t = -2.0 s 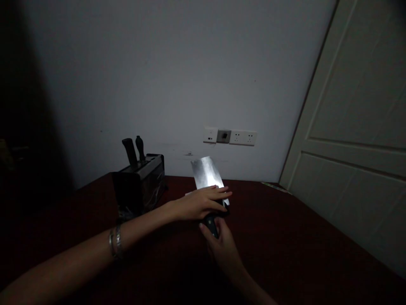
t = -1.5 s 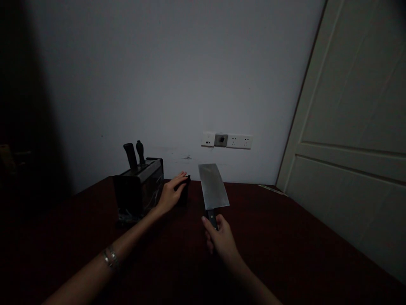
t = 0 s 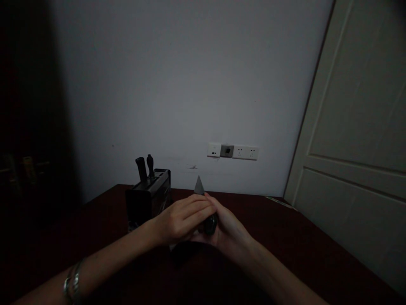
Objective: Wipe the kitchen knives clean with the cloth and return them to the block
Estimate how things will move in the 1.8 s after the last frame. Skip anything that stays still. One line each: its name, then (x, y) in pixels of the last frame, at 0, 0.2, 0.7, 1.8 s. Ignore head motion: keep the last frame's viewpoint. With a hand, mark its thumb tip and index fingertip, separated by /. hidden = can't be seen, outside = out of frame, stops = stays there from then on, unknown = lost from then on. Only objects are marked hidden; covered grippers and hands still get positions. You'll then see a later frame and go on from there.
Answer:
steel cleaver with black handle: (201, 191) (204, 195) (174, 144) (150, 147)
left hand: (203, 223)/(219, 208) (198, 200)/(215, 188) (174, 116)/(177, 109) (152, 117)/(155, 115)
right hand: (205, 193)/(194, 201) (208, 182)/(187, 195) (218, 196)/(209, 217) unknown

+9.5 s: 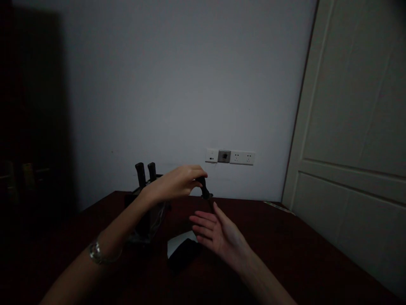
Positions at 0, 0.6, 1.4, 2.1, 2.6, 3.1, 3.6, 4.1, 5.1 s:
black and white cloth: (183, 249) (183, 249) (183, 249) (187, 246) (203, 230) (220, 230) (222, 237) (221, 233) (201, 202)
honing steel rod with black handle: (209, 199) (214, 206) (219, 213) (224, 227) (219, 229) (218, 227) (215, 221) (217, 217) (219, 231)
left hand: (200, 183)/(211, 180) (213, 230)/(222, 220) (226, 303)/(231, 280) (181, 276)/(191, 258) (200, 225)/(200, 226) (211, 228)/(217, 224) (221, 242)/(225, 233) (226, 228)/(223, 225) (201, 195)/(203, 196)
right hand: (214, 202)/(197, 212) (215, 210)/(211, 218) (219, 222)/(214, 228) (226, 235)/(219, 241) (223, 241)/(214, 249) (222, 240)/(216, 252) (222, 242)/(218, 256) (222, 242)/(218, 256) (222, 241)/(215, 253)

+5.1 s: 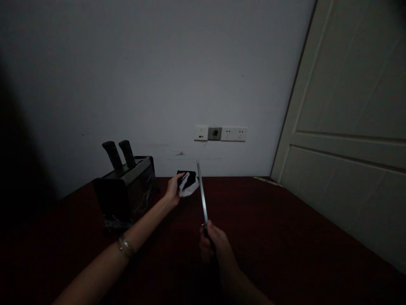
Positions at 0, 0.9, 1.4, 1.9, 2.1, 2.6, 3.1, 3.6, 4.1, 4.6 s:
black and white cloth: (188, 182) (207, 220) (200, 207) (184, 180) (175, 172) (192, 212) (204, 224) (196, 193) (180, 168) (179, 193)
honing steel rod with black handle: (205, 210) (202, 203) (203, 218) (194, 222) (192, 222) (202, 215) (199, 208) (200, 217) (196, 218) (200, 212)
left hand: (187, 174)/(189, 176) (211, 217)/(209, 217) (207, 200)/(204, 199) (189, 173)/(187, 175) (177, 165)/(176, 166) (190, 208)/(194, 205) (206, 221)/(207, 218) (200, 185)/(199, 186) (178, 162)/(179, 162) (176, 184)/(176, 184)
right hand: (208, 220)/(201, 232) (206, 220)/(202, 235) (205, 222)/(200, 235) (196, 231)/(194, 245) (195, 233)/(193, 246) (205, 224)/(200, 234) (203, 224)/(200, 237) (203, 227)/(198, 241) (198, 230)/(195, 244) (198, 228)/(207, 235)

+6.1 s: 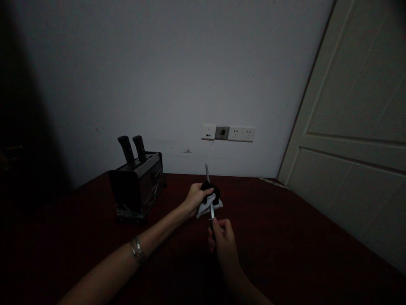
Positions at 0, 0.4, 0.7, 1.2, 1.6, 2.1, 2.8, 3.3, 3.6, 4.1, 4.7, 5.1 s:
black and white cloth: (211, 198) (199, 175) (198, 186) (209, 205) (207, 194) (193, 160) (207, 209) (206, 189) (193, 156) (196, 178) (205, 194) (203, 194)
honing steel rod with black handle: (213, 212) (205, 213) (210, 206) (205, 192) (209, 205) (203, 204) (205, 194) (208, 204) (203, 207) (211, 171) (207, 172) (207, 172)
left hand: (215, 190)/(213, 191) (199, 166)/(199, 168) (197, 176)/(198, 179) (212, 204)/(213, 202) (214, 188)/(210, 189) (196, 153)/(194, 155) (211, 208)/(211, 205) (211, 181)/(209, 181) (196, 149)/(194, 150) (198, 178)/(198, 173) (206, 199)/(214, 191) (202, 200)/(211, 195)
right hand: (214, 217)/(216, 227) (208, 224)/(208, 235) (211, 214)/(213, 223) (208, 209)/(210, 213) (209, 208)/(212, 216) (206, 214)/(209, 221) (208, 212)/(214, 217) (209, 211)/(213, 218) (206, 217)/(209, 225) (214, 193)/(216, 195) (212, 197)/(214, 199) (212, 196)/(214, 199)

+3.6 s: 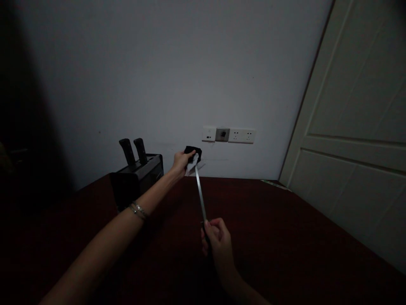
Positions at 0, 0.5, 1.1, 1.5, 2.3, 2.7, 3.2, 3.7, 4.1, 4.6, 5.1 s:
black and white cloth: (193, 158) (196, 180) (205, 196) (203, 196) (207, 200) (198, 196) (192, 182) (200, 194) (201, 190) (194, 187) (206, 193)
honing steel rod with black handle: (203, 209) (211, 173) (207, 174) (207, 174) (198, 172) (200, 169) (204, 174) (202, 174) (202, 173) (203, 169) (200, 169)
left hand: (196, 151)/(194, 152) (198, 180)/(198, 175) (206, 201)/(214, 193) (202, 202)/(210, 198) (204, 204)/(213, 194) (200, 199)/(208, 198) (195, 181)/(198, 182) (204, 191)/(214, 188) (208, 189)/(209, 190) (203, 186)/(205, 187) (208, 195)/(215, 193)
right hand: (206, 220)/(209, 227) (213, 196)/(215, 197) (212, 199)/(215, 201) (212, 198)/(214, 201) (209, 200)/(212, 199) (208, 197)/(212, 199) (211, 196)/(214, 199) (210, 198)/(212, 198) (210, 194)/(214, 198) stops

